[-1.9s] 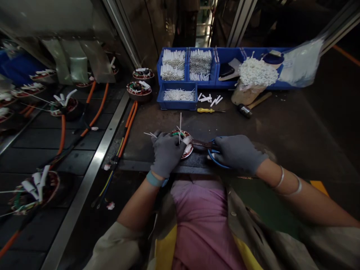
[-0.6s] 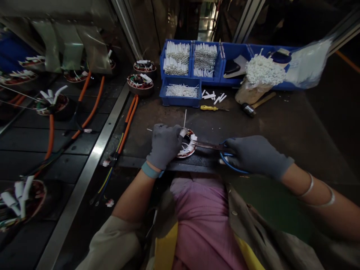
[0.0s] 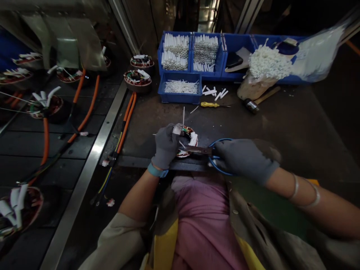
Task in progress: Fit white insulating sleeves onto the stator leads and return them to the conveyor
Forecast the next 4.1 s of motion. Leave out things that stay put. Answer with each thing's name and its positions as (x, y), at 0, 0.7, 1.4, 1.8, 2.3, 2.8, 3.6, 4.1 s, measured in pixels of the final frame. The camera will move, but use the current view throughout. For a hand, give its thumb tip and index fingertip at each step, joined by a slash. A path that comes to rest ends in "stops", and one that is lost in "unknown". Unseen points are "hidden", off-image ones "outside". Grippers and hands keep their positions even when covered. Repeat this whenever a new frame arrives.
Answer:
blue-handled scissors: (211, 153) (219, 141) (204, 139) (194, 139) (210, 140) (230, 132) stops
yellow-handled awl: (211, 104) (211, 104) (211, 104) (211, 104) (211, 104) (207, 107) (195, 98) (214, 91)
white cable tie tail: (183, 116) (182, 118) (159, 147) (157, 136) (144, 124) hidden hidden hidden
left hand: (178, 126)/(181, 134) (171, 76)/(172, 76) (160, 141)/(163, 132) (162, 150)/(166, 147) (154, 137)/(156, 134) (173, 98)/(174, 81) (194, 153)/(193, 146) (161, 171)/(162, 168)
right hand: (215, 158)/(223, 154) (213, 147)/(221, 143) (204, 142)/(210, 135) (197, 141)/(203, 136) (213, 143)/(214, 138) (213, 108)/(206, 103) (176, 96)/(175, 109) (196, 96)/(198, 99)

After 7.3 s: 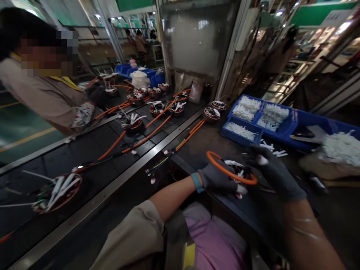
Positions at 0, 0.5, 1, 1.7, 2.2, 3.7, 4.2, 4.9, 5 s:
wound stator with orange cable: (235, 173) (229, 169) (223, 165) (212, 124) (209, 124) (205, 125) stops

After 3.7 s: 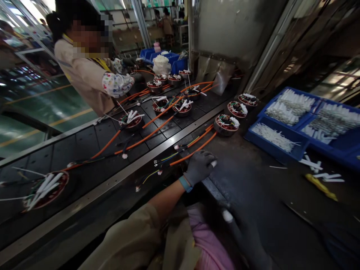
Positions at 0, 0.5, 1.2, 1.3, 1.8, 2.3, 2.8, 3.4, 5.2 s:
left hand: (216, 163)/(217, 161) (216, 163)/(217, 160) (216, 162)/(217, 161) (216, 162)/(217, 161) (216, 163)/(217, 161) (216, 163)/(217, 161) (215, 163)/(216, 161) (215, 162)/(217, 160) (142, 100)/(136, 101)
right hand: (225, 212)/(219, 204) (223, 214)/(217, 208) (225, 213)/(218, 206) (224, 214)/(218, 207) (222, 216)/(216, 215) (223, 214)/(216, 209) stops

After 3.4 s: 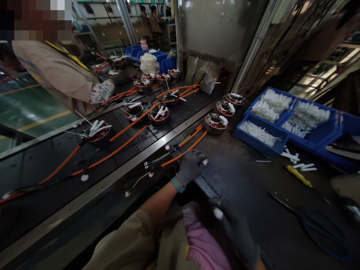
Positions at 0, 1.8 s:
left hand: (207, 161)/(208, 159) (129, 100)/(123, 101)

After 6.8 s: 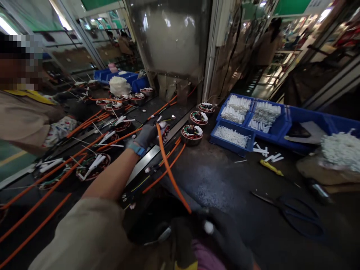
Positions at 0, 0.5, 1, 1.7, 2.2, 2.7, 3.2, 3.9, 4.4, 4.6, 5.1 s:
wound stator with orange cable and protruding sleeves: (159, 129) (212, 169) (218, 177) (222, 186) (222, 186) (223, 187) (222, 186) (225, 189) (224, 188) stops
white cable tie: hidden hidden hidden hidden hidden (304, 181) (243, 232) (232, 205) (216, 202) (211, 201) (216, 192)

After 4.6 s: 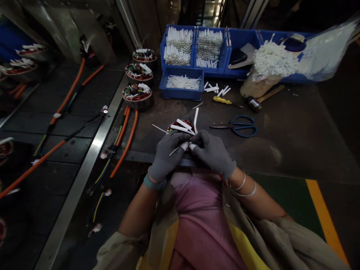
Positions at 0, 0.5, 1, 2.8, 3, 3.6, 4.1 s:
white cable tie: (175, 151) (177, 142) (181, 152) (197, 117) stops
white insulating sleeve: hidden hidden hidden (228, 90) (207, 138) (198, 149) (189, 150)
left hand: (185, 143)/(190, 138) (188, 143)/(190, 134) (189, 149)/(188, 146) (187, 149)/(189, 131) (189, 151)/(188, 129) (186, 150)/(182, 130) (183, 148)/(185, 133)
right hand: (192, 146)/(192, 143) (192, 145)/(191, 147) (191, 150)/(189, 144) (235, 86)/(231, 93) (216, 135)/(218, 130) (205, 151)/(207, 152) (187, 151)/(184, 152)

